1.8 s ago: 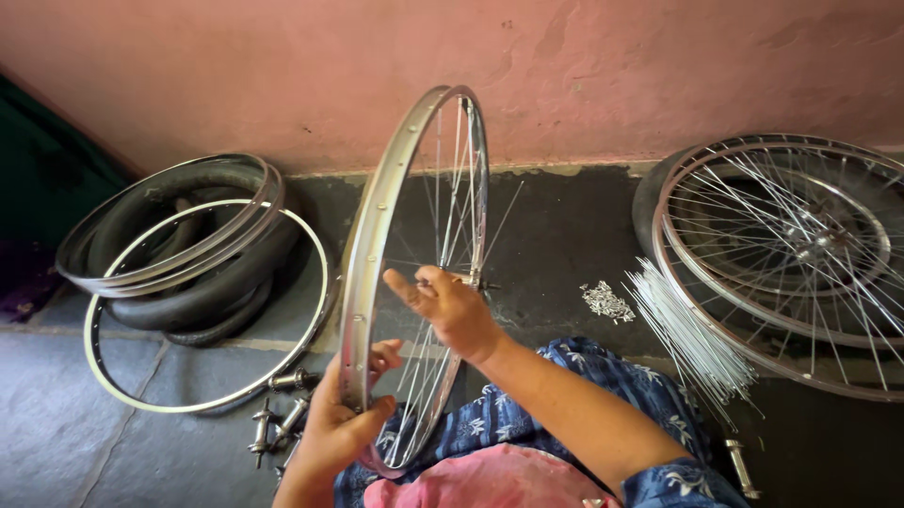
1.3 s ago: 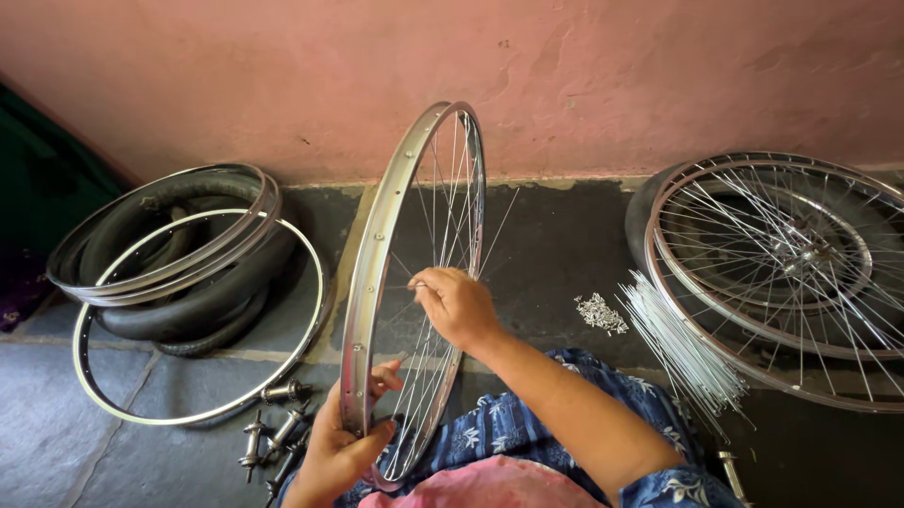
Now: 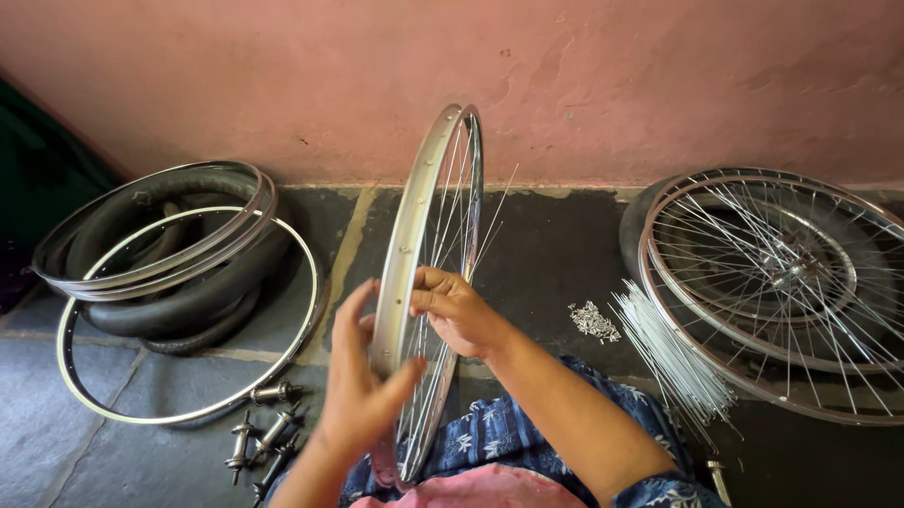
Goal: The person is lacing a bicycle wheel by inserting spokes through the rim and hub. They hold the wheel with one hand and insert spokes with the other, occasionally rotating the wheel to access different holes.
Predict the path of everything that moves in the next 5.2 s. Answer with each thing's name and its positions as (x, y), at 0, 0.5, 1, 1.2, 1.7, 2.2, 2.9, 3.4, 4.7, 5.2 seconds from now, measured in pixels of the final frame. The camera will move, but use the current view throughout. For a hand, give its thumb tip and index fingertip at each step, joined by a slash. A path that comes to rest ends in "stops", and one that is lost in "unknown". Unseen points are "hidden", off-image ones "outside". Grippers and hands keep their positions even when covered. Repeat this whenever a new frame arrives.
partly laced silver bicycle wheel: (428, 289) (419, 288) (404, 278) (398, 275) (405, 272) (443, 276) stops
left hand: (412, 371)/(369, 297) (377, 417)/(387, 352) (348, 425)/(352, 366) (350, 425)/(351, 359) (358, 397)/(360, 330) (499, 357)/(487, 310) (497, 342)/(506, 344) (490, 345)/(503, 344) (496, 350)/(506, 346) (500, 348)/(510, 349)
right hand: (411, 295)/(401, 292) (519, 305)/(515, 296) (590, 334)/(606, 331) (591, 334)/(605, 332) (569, 335)/(567, 326) (487, 470)/(491, 457) (513, 484)/(514, 469) (538, 453)/(538, 444) (510, 363)/(504, 351) (520, 380)/(514, 359)

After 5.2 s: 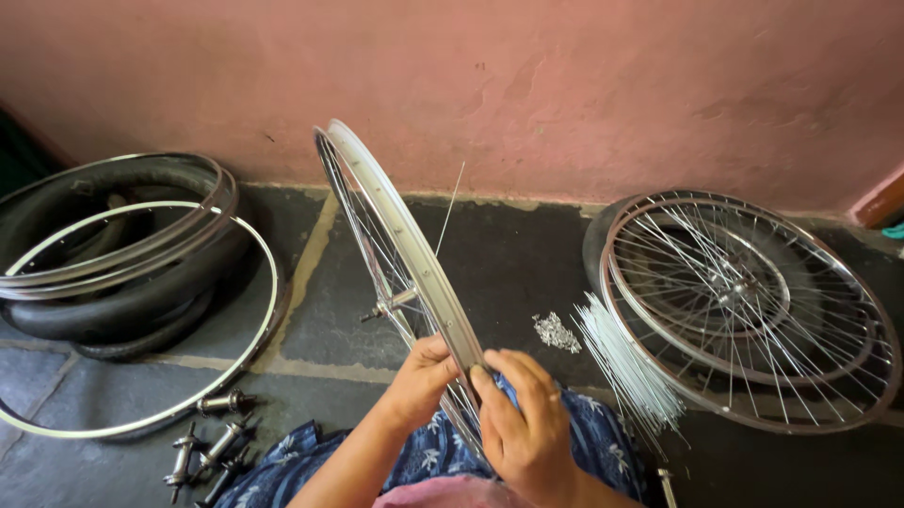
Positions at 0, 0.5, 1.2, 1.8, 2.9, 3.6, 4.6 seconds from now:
partly laced silver bicycle wheel: (407, 289) (410, 289) (410, 291) (409, 290) (411, 287) (411, 286) (343, 289)
left hand: (466, 359)/(476, 359) (465, 361)/(479, 364) (464, 360)/(476, 365) (461, 358)/(483, 349) (438, 342)/(434, 332) (442, 320)/(452, 315) (263, 400)/(256, 320)
right hand: (486, 393)/(480, 371) (474, 445)/(488, 426) (473, 443)/(484, 424) (472, 443)/(483, 424) (473, 442)/(484, 423) (473, 440)/(485, 422) (426, 257)/(450, 226)

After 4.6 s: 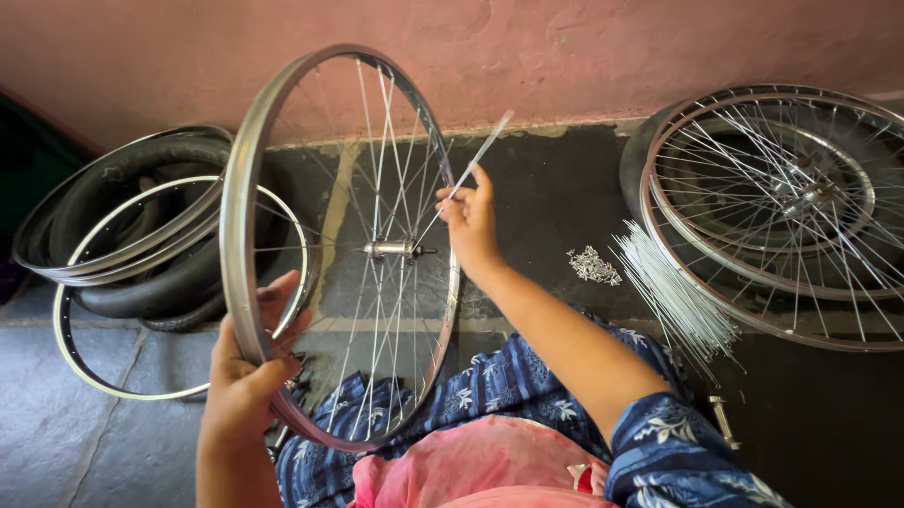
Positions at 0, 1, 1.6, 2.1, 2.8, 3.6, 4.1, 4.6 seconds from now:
partly laced silver bicycle wheel: (353, 250) (386, 251) (392, 254) (400, 255) (388, 252) (397, 251) (393, 242) (426, 227)
left hand: (291, 366)/(271, 290) (347, 377)/(332, 303) (353, 392)/(343, 325) (397, 400)/(358, 351) (369, 359)/(372, 319) (378, 353)/(377, 328) (380, 334)/(377, 302) (492, 319)/(463, 267)
right hand: (442, 203)/(465, 167) (396, 277)/(364, 256) (377, 265)/(359, 252) (393, 274)/(385, 267) (535, 275)/(537, 257) (595, 257)/(593, 272) (566, 257)/(566, 254) (476, 361)/(475, 351)

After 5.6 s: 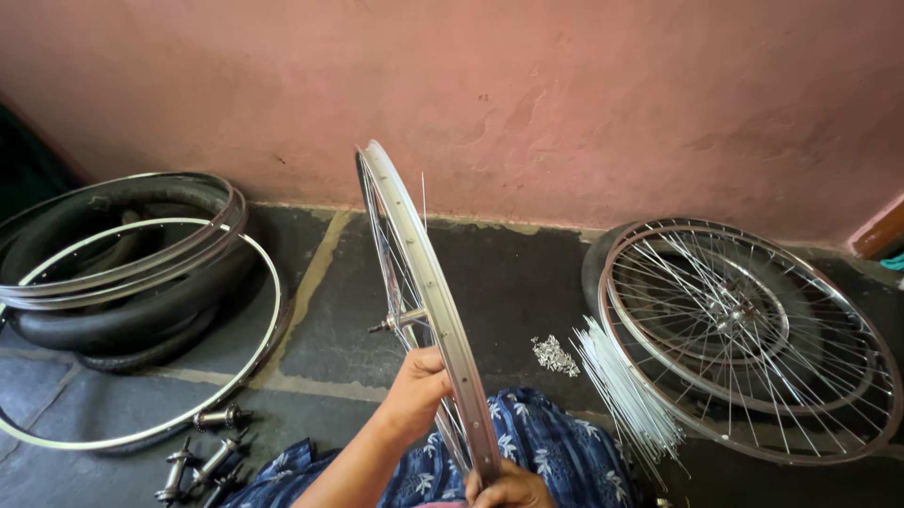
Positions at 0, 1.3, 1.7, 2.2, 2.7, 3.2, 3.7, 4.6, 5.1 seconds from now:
left hand: (461, 375)/(469, 380) (459, 374)/(470, 371) (457, 381)/(468, 370) (452, 383)/(461, 376) (454, 383)/(464, 379) (455, 379)/(466, 387) (454, 381)/(464, 384) (429, 351)/(426, 344) (424, 329)/(441, 322)
right hand: outside (474, 396)/(470, 379) (473, 404)/(466, 380) (488, 439)/(499, 411) (482, 465)/(502, 444) (480, 466)/(502, 442) (471, 473)/(500, 443) stops

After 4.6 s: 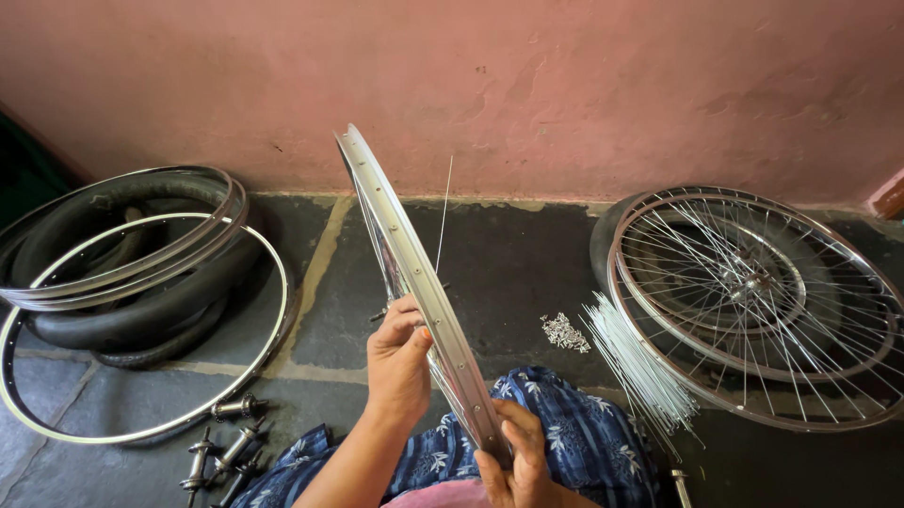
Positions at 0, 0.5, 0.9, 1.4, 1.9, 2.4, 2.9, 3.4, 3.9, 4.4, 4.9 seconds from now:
partly laced silver bicycle wheel: (418, 299) (421, 296) (421, 297) (406, 289) (353, 295) (384, 293) (381, 296) (396, 298) (409, 297) (400, 302) (395, 297)
left hand: (433, 333)/(430, 326) (427, 310)/(444, 303) (434, 323)/(438, 310) (405, 350)/(393, 297) (267, 423)/(252, 327) (300, 436)/(292, 338) (313, 434)/(297, 341) (324, 448)/(317, 357) (339, 465)/(322, 395) (364, 385)/(345, 326) (346, 448)/(351, 409)
right hand: (481, 450)/(510, 422) (479, 450)/(508, 423) (480, 449)/(508, 423) (447, 445)/(476, 409) (431, 381)/(430, 355) (452, 251)/(479, 221) (383, 326)/(343, 302) (401, 301)/(415, 299) (394, 301)/(384, 289) (377, 337)/(375, 326) (498, 339)/(499, 318)

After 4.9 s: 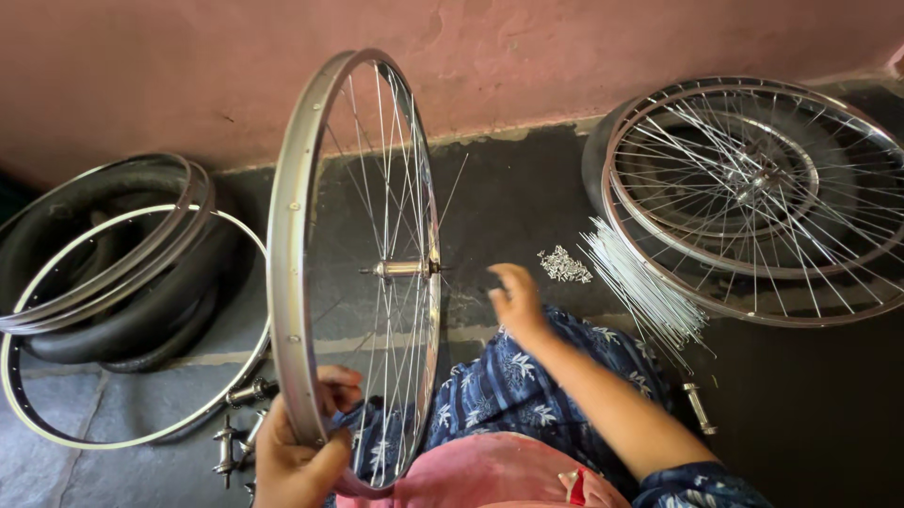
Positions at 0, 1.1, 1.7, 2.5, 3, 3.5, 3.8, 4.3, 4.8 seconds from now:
partly laced silver bicycle wheel: (367, 270) (329, 248) (380, 246) (407, 255) (398, 262) (397, 268) (382, 279) stops
left hand: (343, 433)/(340, 394) (260, 385)/(246, 344) (398, 331)/(384, 291) (449, 311)/(460, 300) (447, 304)/(462, 312) (451, 305)/(462, 299) (446, 304)/(456, 300) (445, 300)/(458, 291) (443, 309)/(455, 299)
right hand: (493, 287)/(491, 265) (581, 269)/(585, 269) (484, 392)/(484, 383) (489, 449)/(484, 434) (500, 446)/(495, 433) (511, 338)/(507, 323) (455, 327)/(447, 315) (446, 325)/(437, 310) (455, 344)/(436, 324)

